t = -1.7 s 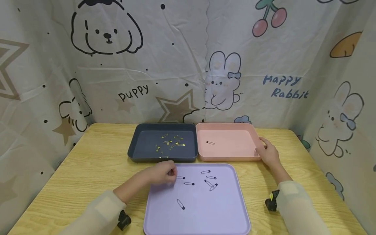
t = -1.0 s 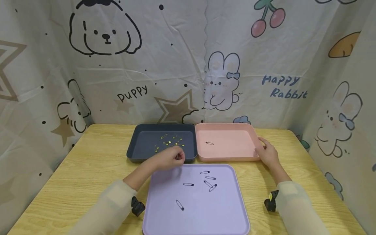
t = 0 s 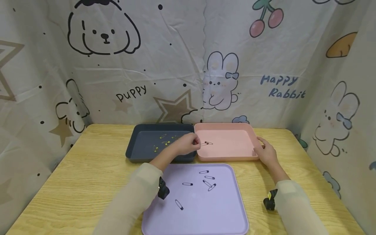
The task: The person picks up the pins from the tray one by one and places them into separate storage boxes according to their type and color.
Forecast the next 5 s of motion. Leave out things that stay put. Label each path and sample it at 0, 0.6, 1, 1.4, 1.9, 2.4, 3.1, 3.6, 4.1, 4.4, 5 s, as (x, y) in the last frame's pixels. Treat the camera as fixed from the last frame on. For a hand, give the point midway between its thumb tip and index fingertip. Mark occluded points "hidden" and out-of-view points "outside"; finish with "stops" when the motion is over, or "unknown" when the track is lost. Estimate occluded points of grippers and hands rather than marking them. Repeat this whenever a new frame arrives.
black safety pin: (204, 144) (210, 143) (213, 143) (213, 142) (214, 144) (211, 146) stops
left hand: (197, 145) (204, 144) (207, 145) (208, 143) (210, 141) (208, 139) (199, 145) (190, 153) (180, 166) (173, 180) (171, 194)

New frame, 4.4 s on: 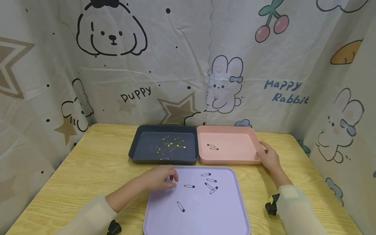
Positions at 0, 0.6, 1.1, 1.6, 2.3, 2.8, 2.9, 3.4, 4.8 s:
black safety pin: (181, 206) (181, 206) (181, 206) (181, 206) (181, 207) (182, 207) (182, 206) (185, 190) (218, 145)
left hand: (176, 181) (173, 196) (175, 198) (176, 200) (178, 201) (177, 201) (176, 201) (178, 187) (210, 146)

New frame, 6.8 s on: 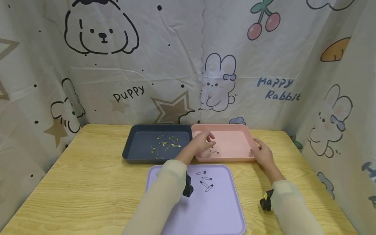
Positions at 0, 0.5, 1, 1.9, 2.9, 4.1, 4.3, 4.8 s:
black safety pin: (185, 185) (185, 185) (185, 185) (185, 185) (185, 186) (198, 149) (202, 141) (210, 132)
left hand: (214, 140) (208, 141) (202, 147) (184, 175) (180, 183) (191, 150) (195, 142) (203, 135)

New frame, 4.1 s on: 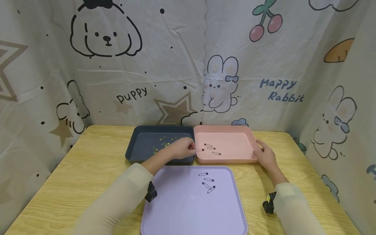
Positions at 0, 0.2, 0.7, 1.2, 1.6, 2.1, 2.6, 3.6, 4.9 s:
black safety pin: (200, 150) (204, 142) (212, 133) (215, 133) (217, 134) (217, 144) stops
left hand: (193, 151) (197, 143) (205, 136) (208, 136) (210, 137) (215, 138) (215, 143) (211, 154) (198, 172)

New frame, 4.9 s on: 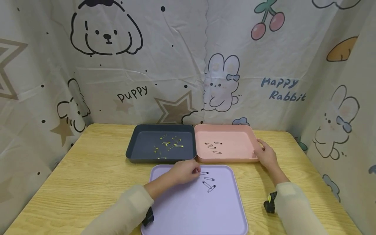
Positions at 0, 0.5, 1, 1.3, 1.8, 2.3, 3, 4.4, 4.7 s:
black safety pin: (204, 173) (205, 174) (206, 175) (206, 167) (206, 137) (208, 131) (207, 131) (206, 138) (206, 138)
left hand: (199, 171) (200, 172) (199, 175) (198, 168) (200, 140) (201, 136) (202, 136) (204, 138) (204, 142)

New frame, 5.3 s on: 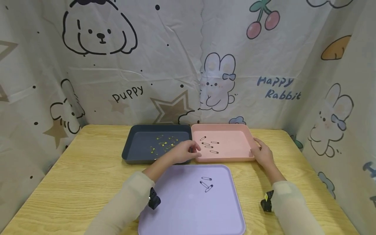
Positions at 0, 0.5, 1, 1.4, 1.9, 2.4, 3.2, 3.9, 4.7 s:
black safety pin: (204, 184) (204, 184) (204, 184) (205, 185) (204, 181) (206, 161) (221, 143) (223, 142) (218, 145)
left hand: (199, 152) (200, 167) (200, 181) (200, 181) (198, 180) (200, 162) (214, 144) (217, 144) (216, 142)

